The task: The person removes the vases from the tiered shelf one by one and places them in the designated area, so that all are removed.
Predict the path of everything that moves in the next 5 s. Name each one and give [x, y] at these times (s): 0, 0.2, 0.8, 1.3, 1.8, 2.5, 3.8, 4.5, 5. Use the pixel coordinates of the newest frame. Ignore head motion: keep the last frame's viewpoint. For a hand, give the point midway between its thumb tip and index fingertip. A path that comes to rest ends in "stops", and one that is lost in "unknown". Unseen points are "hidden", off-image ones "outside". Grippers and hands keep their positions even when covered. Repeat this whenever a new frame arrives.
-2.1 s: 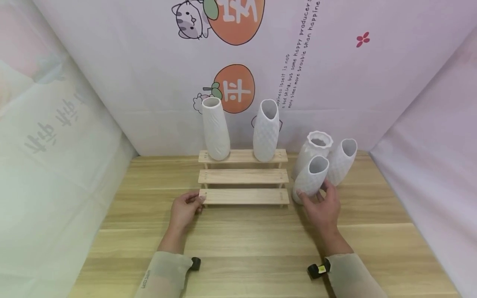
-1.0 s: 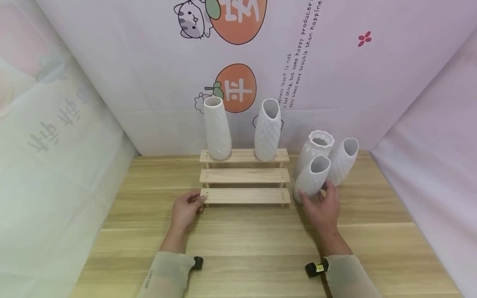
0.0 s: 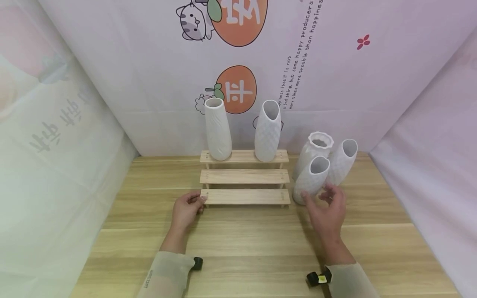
right hand: [319, 190] [317, 192] [303, 189] [292, 184] [286, 172] [279, 158] [271, 138] stops

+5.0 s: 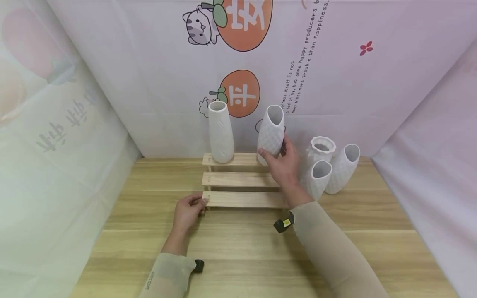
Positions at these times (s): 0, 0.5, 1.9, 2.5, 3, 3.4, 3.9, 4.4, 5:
white diamond-textured vase with slanted mouth: [271, 137] [272, 142] [281, 160] [292, 170] [302, 176] [308, 181] [316, 187] [324, 192] [334, 197]
right hand: [274, 141] [274, 147] [282, 167] [293, 178] [303, 184] [308, 188] [317, 194] [325, 199] [335, 204]

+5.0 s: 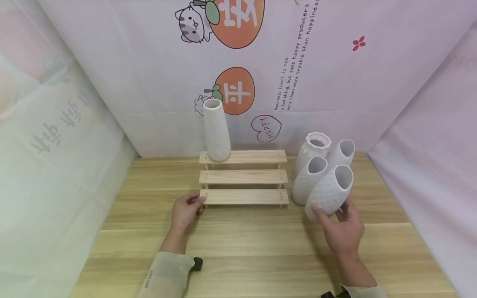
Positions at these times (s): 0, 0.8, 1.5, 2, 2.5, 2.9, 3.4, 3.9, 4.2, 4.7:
white diamond-textured vase with slanted mouth: [329, 192] [337, 191] [339, 187] stops
right hand: [331, 199] [338, 197] [341, 191] [340, 189] [339, 190] [339, 191] [339, 191] [343, 191] [343, 195] [334, 202]

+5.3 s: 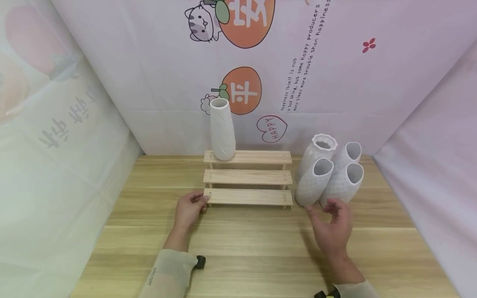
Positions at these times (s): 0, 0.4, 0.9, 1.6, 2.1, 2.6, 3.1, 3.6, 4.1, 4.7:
right hand: [322, 206] [306, 203] [288, 196] [275, 181] [264, 169] [257, 163] [251, 157] [242, 151] [238, 146] [230, 140]

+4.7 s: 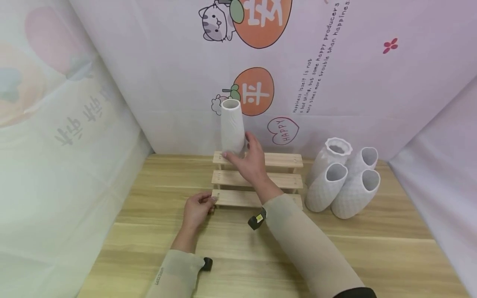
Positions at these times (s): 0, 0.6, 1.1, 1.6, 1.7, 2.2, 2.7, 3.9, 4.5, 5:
white tapered vase with round mouth: [233, 131] [233, 130] [233, 131] [236, 134] [238, 134] [241, 139] [246, 145] [274, 172] [286, 181] [301, 192]
right hand: [240, 141] [238, 139] [238, 139] [242, 141] [242, 142] [245, 148] [249, 154] [273, 181] [285, 188] [298, 199]

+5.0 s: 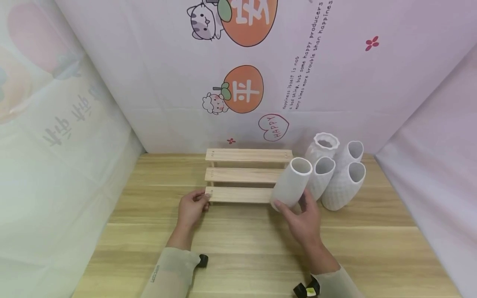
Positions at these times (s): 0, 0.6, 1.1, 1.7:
white tapered vase with round mouth: [291, 185] [304, 197] [319, 202] [330, 202]
right hand: [289, 193] [303, 205] [316, 210] [329, 210]

